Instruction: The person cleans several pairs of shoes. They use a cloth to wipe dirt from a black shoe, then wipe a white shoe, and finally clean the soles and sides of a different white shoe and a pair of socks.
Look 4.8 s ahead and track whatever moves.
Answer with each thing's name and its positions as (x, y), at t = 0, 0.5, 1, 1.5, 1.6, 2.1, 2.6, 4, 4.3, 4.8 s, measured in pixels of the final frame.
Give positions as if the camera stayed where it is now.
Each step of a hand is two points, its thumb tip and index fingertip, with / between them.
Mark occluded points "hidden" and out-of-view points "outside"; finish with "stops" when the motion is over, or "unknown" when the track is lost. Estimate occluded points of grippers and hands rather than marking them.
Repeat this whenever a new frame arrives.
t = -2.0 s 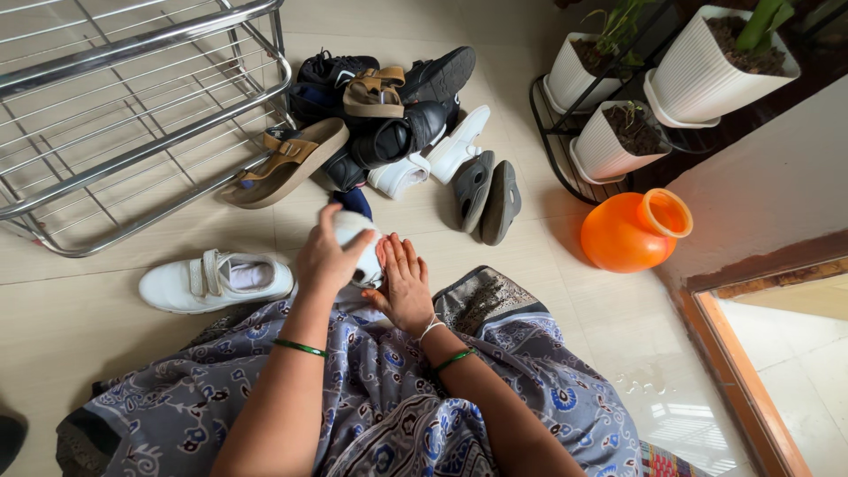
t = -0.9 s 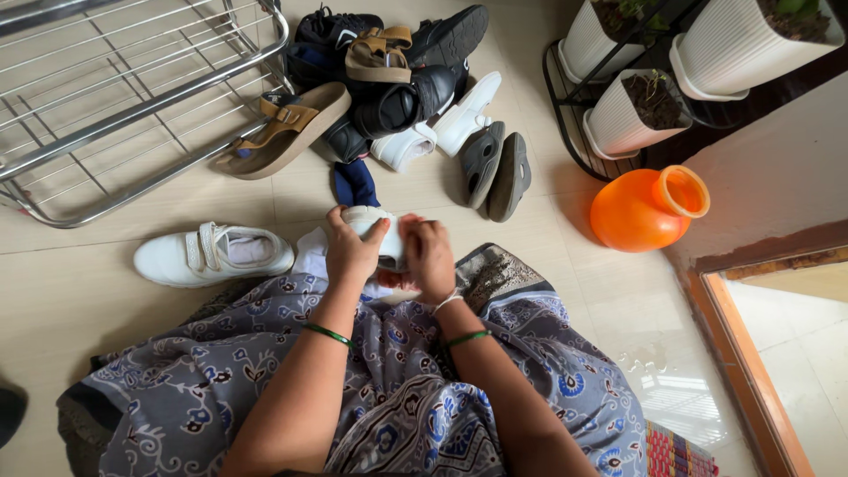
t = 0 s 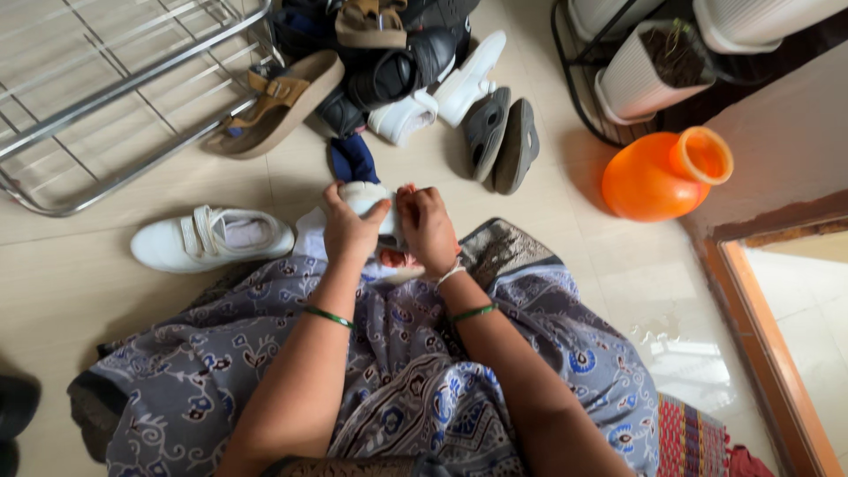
white velcro-strap shoe: (375, 212) (376, 212) (375, 209) (378, 212) (385, 213) (389, 206) (424, 200) (409, 234) (420, 228) (417, 229)
orange cleaning cloth: (404, 242) (405, 243) (404, 248) (403, 252) (417, 251) (415, 246) (479, 212) (450, 201) (419, 187) (419, 186)
left hand: (389, 202)/(338, 181) (384, 200)/(335, 183) (382, 198)/(331, 186) (378, 198)/(327, 188) (377, 198)/(326, 189) (382, 194)/(340, 186) (408, 197)/(366, 182) (423, 218)/(415, 206) (436, 236)/(421, 205) (428, 235)/(415, 209)
right hand: (407, 206)/(411, 199) (404, 210)/(409, 200) (404, 209)/(402, 197) (408, 207)/(404, 197) (432, 201)/(431, 195) (434, 184)/(428, 176) (517, 154)/(509, 151) (416, 182)/(415, 175) (437, 169)/(418, 174) (431, 173)/(416, 172)

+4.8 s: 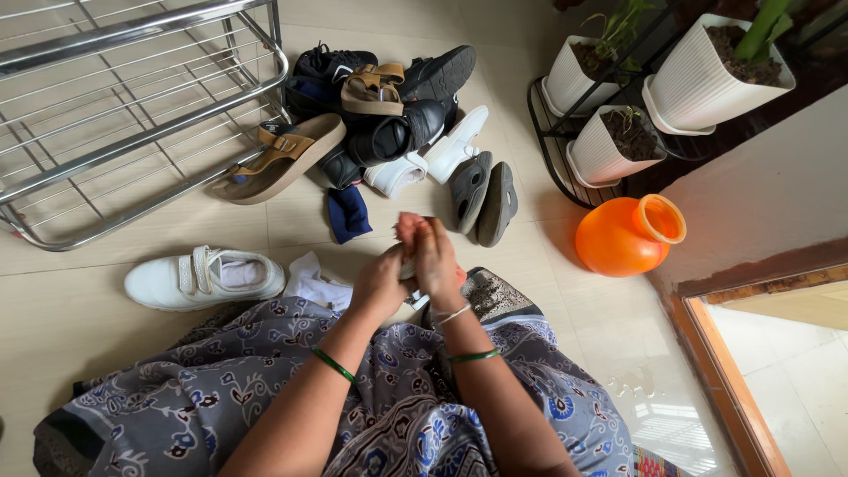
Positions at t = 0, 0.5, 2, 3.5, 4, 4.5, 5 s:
white velcro-strap shoe: (408, 273) (409, 271) hidden (381, 262) (384, 262) (383, 262) (381, 273)
orange cleaning cloth: (412, 233) (425, 240) (395, 236) (380, 303) (382, 303) (386, 305) (398, 306)
left hand: (419, 279)/(407, 255) (425, 274)/(416, 237) (382, 222)/(378, 219) (381, 240)/(388, 237) (386, 237)/(392, 235) (382, 230)/(387, 223) (390, 232)/(384, 204)
right hand: (424, 222)/(409, 221) (427, 232)/(434, 235) (393, 249)/(404, 231) (414, 260)/(402, 233) (417, 258)/(404, 236) (415, 254)/(401, 234) (405, 254)/(396, 234)

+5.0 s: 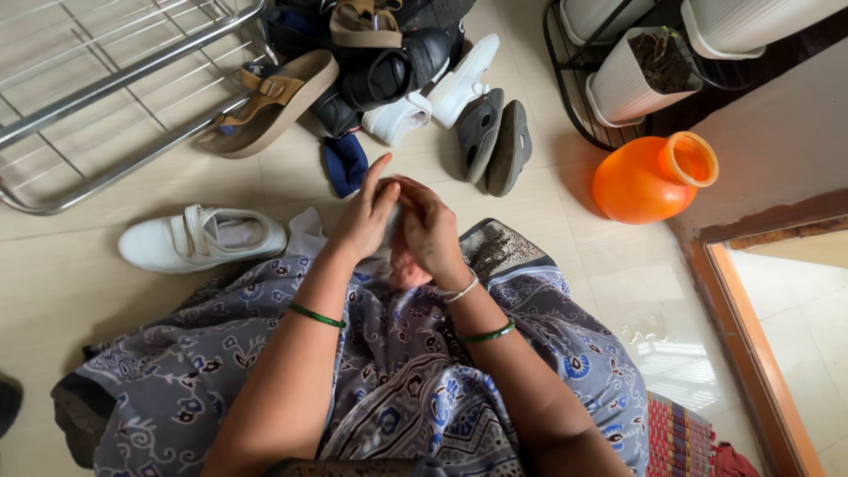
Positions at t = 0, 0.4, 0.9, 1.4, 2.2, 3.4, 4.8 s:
white velcro-strap shoe: (388, 231) (387, 227) (392, 222) (389, 222) (392, 218) (380, 202) (383, 205)
orange cleaning cloth: (407, 265) (404, 260) (413, 259) (406, 258) (399, 255) (385, 236) (409, 215)
left hand: (396, 187)/(389, 156) (385, 178)/(390, 154) (380, 186)/(393, 162) (376, 182)/(392, 162) (381, 185)/(383, 172) (314, 169)/(343, 184) (376, 209)/(373, 173)
right hand: (413, 211)/(403, 189) (406, 211)/(399, 192) (418, 202)/(405, 192) (413, 212)/(398, 198) (404, 201)/(398, 181) (387, 237)/(382, 213) (411, 236)/(410, 176)

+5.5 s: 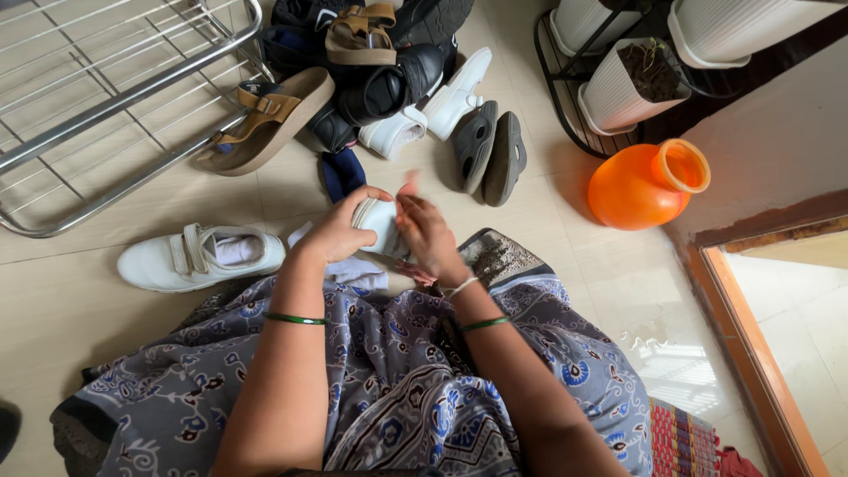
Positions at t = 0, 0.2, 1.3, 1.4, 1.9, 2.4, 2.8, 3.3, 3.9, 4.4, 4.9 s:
white velcro-strap shoe: (383, 229) (396, 235) (397, 235) (397, 233) (375, 226) (383, 222) (389, 189) (422, 192) (406, 177) (434, 201) (368, 155)
orange cleaning cloth: (415, 245) (429, 270) (430, 267) (428, 270) (404, 219) (426, 240) (436, 242) (463, 223) (417, 215) (479, 236) (414, 231)
left hand: (369, 239)/(386, 202) (373, 245)/(394, 209) (377, 241)/(396, 209) (382, 238)/(398, 207) (369, 224)/(360, 196) (387, 214)/(377, 191) (346, 194)/(332, 173) (404, 255)/(377, 169) (412, 232)/(370, 185) (414, 248)/(397, 173) (364, 193)/(324, 151)
right hand: (401, 221)/(404, 204) (423, 212)/(412, 208) (424, 217)/(419, 211) (421, 218)/(417, 212) (395, 233)/(395, 221) (400, 219)/(414, 190) (480, 190)/(465, 179) (500, 163)/(481, 153) (394, 219)/(437, 150) (515, 153)/(484, 142) (407, 209)/(428, 177)

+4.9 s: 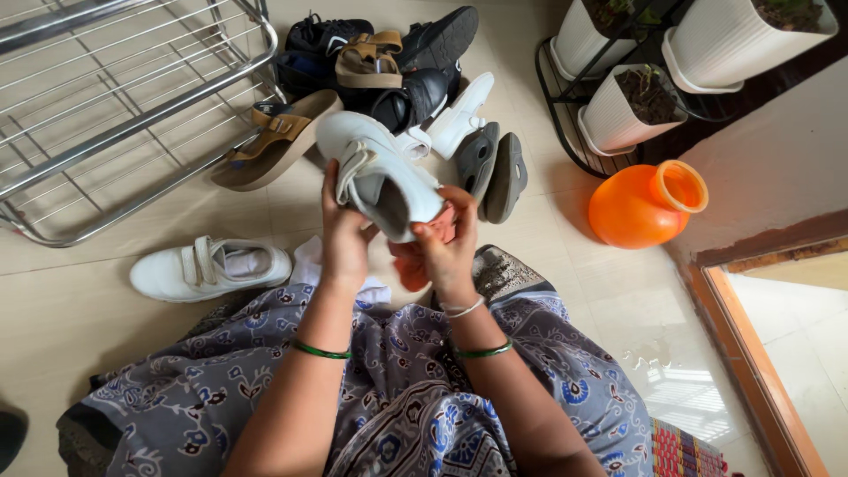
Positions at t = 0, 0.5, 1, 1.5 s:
white velcro-strap shoe: (376, 172) (382, 185) (448, 233) (400, 208)
orange cleaning cloth: (420, 249) (420, 276) (477, 267) (441, 271)
left hand: (371, 209)/(333, 166) (376, 204)/(349, 182) (410, 247)/(434, 203) (379, 231)/(372, 190)
right hand: (414, 227)/(435, 196) (428, 223)/(437, 219) (533, 169)/(528, 180) (453, 204)/(456, 212)

